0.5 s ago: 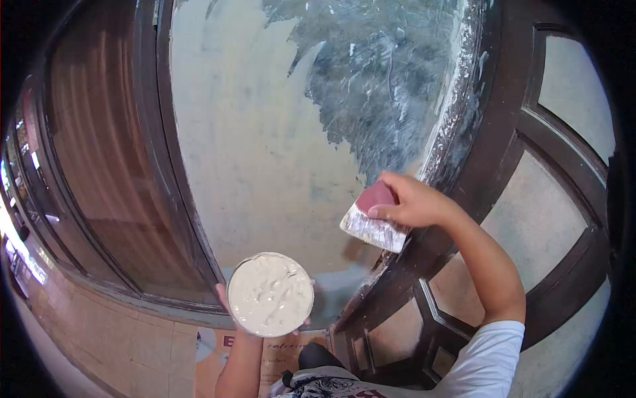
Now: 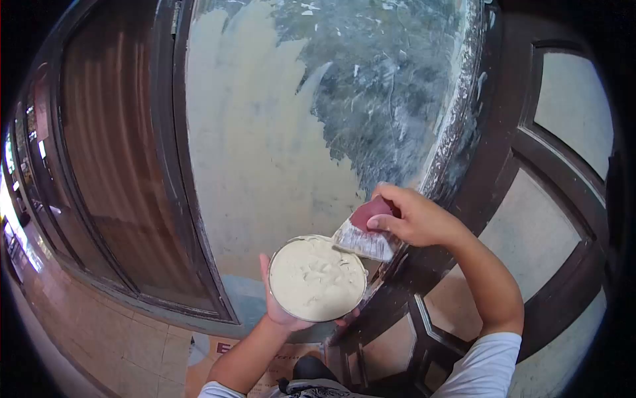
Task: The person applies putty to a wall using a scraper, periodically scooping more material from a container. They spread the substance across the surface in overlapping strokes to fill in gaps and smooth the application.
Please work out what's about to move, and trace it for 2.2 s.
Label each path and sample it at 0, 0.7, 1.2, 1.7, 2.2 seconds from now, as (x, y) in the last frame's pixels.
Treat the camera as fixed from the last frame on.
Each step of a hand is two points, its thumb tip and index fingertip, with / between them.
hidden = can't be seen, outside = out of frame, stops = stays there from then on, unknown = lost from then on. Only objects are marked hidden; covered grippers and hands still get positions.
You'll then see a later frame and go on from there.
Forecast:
round container of putty: (317, 279) (297, 250) (304, 257) (310, 259) (297, 264)
red plastic scraper: (369, 229) (356, 196) (357, 195) (354, 208) (373, 176)
left hand: (256, 252)/(327, 241) (228, 224)/(313, 208) (228, 226)/(318, 209) (237, 229)/(322, 212) (231, 241)/(313, 225)
right hand: (371, 223)/(375, 210) (374, 228)/(354, 217) (372, 230)/(352, 214) (371, 240)/(348, 228) (395, 185)/(380, 173)

